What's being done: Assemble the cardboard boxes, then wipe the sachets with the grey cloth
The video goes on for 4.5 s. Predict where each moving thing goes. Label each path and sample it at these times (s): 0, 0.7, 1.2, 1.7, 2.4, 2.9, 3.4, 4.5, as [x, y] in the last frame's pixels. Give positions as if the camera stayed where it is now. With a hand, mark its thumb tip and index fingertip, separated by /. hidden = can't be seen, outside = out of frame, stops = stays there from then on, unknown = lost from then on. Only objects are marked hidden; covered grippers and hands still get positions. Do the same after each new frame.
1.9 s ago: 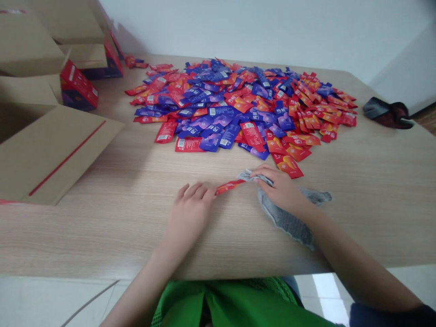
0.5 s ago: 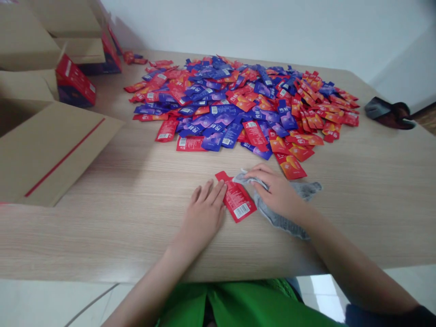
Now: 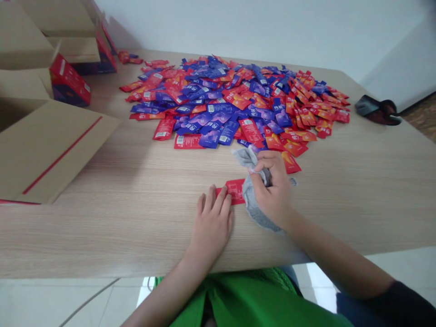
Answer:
grey cloth: [258, 195] [293, 194] [296, 157] [245, 187] [237, 175] [226, 178] [217, 183] [223, 189]
red sachet: [234, 192] [240, 191] [240, 188] [235, 190] [230, 192] [227, 195] [243, 181] [246, 180]
right hand: [253, 171]/[250, 172] [258, 178]/[249, 165] [314, 144]/[312, 145] [250, 191]/[247, 176] [240, 184]/[235, 178] [233, 185]/[227, 178] [228, 185]/[223, 178] [241, 187]/[232, 182]

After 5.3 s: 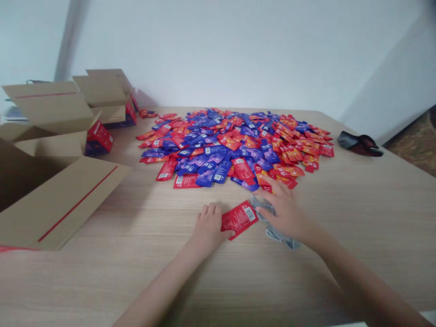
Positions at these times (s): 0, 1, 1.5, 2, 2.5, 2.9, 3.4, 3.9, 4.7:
grey cloth: [272, 225] [270, 216] [270, 216] [270, 216] [270, 216] [270, 216] [270, 209] [218, 232] [242, 234]
red sachet: [239, 219] [204, 126] hidden hidden hidden hidden hidden hidden hidden
purple sachet: hidden hidden hidden hidden [223, 190] [229, 227] [231, 247] [229, 272] [229, 262]
purple sachet: hidden hidden hidden hidden [209, 160] [224, 181] [220, 176] stops
left hand: [228, 230]/[224, 218] [194, 132]/[203, 126] [197, 126]/[194, 120] [202, 123]/[198, 120] [206, 150]/[202, 147] [216, 198]/[213, 193] [235, 281]/[240, 252] [231, 292]/[241, 275] [231, 269]/[234, 239]
right hand: [259, 209]/[253, 194] [215, 130]/[205, 127] [209, 130]/[203, 123] [217, 132]/[210, 127] [226, 187]/[216, 179] [230, 223]/[231, 212] [272, 220]/[266, 207] [227, 243]/[216, 237] [219, 186]/[216, 175]

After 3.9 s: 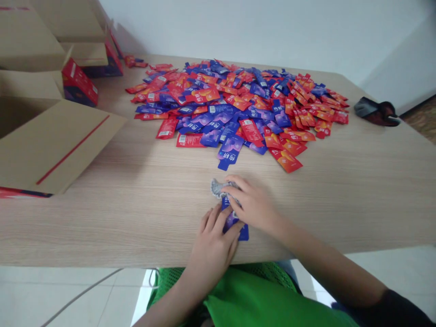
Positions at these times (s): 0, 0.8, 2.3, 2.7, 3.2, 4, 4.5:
grey cloth: [222, 189] [247, 189] [245, 159] [236, 158] [242, 156] [237, 159] [249, 158]
purple sachet: [234, 219] [233, 212] [244, 179] [245, 183] [245, 177] [251, 176] [254, 173]
left hand: [236, 233]/[245, 221] [236, 217]/[239, 194] [245, 184]/[242, 165] [244, 184]/[239, 170] [243, 182]/[241, 167] stops
right hand: [235, 195]/[223, 190] [224, 147]/[220, 136] [250, 157]/[242, 155] [241, 161]/[235, 157] [245, 155]/[239, 157] [244, 156]/[237, 159] [244, 153]/[238, 156]

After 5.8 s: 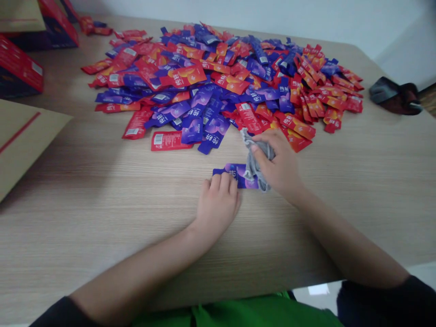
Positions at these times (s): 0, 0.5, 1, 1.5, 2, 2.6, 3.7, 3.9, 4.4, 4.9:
grey cloth: [258, 162] [248, 170] [250, 179] [261, 174] [262, 174] [257, 183] [284, 190] [289, 192] [296, 198] [304, 201]
purple sachet: [240, 176] [241, 179] [241, 180] [248, 179] [248, 181] [243, 183] [251, 182] [252, 183] [253, 186] [253, 187]
left hand: [236, 192]/[232, 180] [233, 194]/[235, 177] [234, 195]/[235, 177] [235, 196]/[237, 178] [236, 197]/[238, 179] [236, 197]/[237, 180] [235, 197]/[240, 181] stops
right hand: [253, 148]/[248, 143] [249, 167]/[241, 165] [235, 166]/[231, 166] [248, 161]/[243, 158] [249, 164]/[245, 152] [239, 169]/[233, 171] [263, 171]/[258, 174] [268, 172]/[265, 175] [276, 178]/[272, 181] [282, 177]/[277, 181]

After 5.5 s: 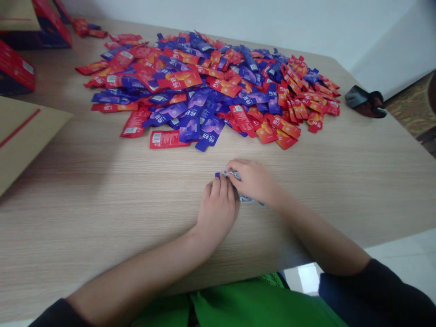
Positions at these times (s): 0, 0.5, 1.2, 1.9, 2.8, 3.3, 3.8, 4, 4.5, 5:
grey cloth: [244, 189] [250, 189] [268, 191] [270, 196] [280, 201] [281, 194] [238, 188] [241, 190] [261, 193] [268, 196]
purple sachet: [228, 177] [235, 178] [240, 177] [242, 177] [247, 178] [246, 174] stops
right hand: [231, 173]/[227, 174] [235, 171]/[235, 174] [252, 169]/[249, 172] [258, 170]/[255, 172] [268, 173]/[264, 174] [268, 168]/[265, 164] [228, 175]/[225, 175] [233, 174]/[229, 174] [251, 171]/[247, 172] [260, 170]/[256, 171]

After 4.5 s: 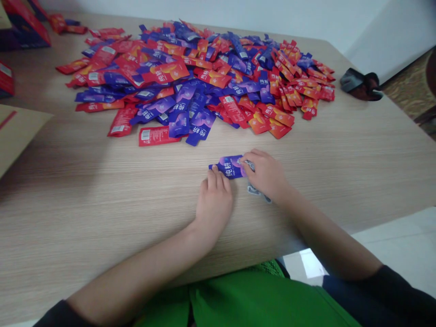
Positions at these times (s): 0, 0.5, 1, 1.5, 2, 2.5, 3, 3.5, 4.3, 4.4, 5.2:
grey cloth: [255, 184] [263, 187] [272, 187] [274, 180] [235, 183] [250, 185] [263, 189] [270, 193] [273, 183] [259, 181] [255, 189]
right hand: [244, 162]/[241, 164] [253, 161]/[249, 162] [262, 162]/[258, 163] [264, 155]/[259, 155] [225, 170]/[224, 171] [240, 168]/[237, 168] [253, 167]/[249, 168] [261, 167]/[257, 168] [264, 159]/[259, 160] [249, 164]/[244, 164] [245, 169]/[241, 171]

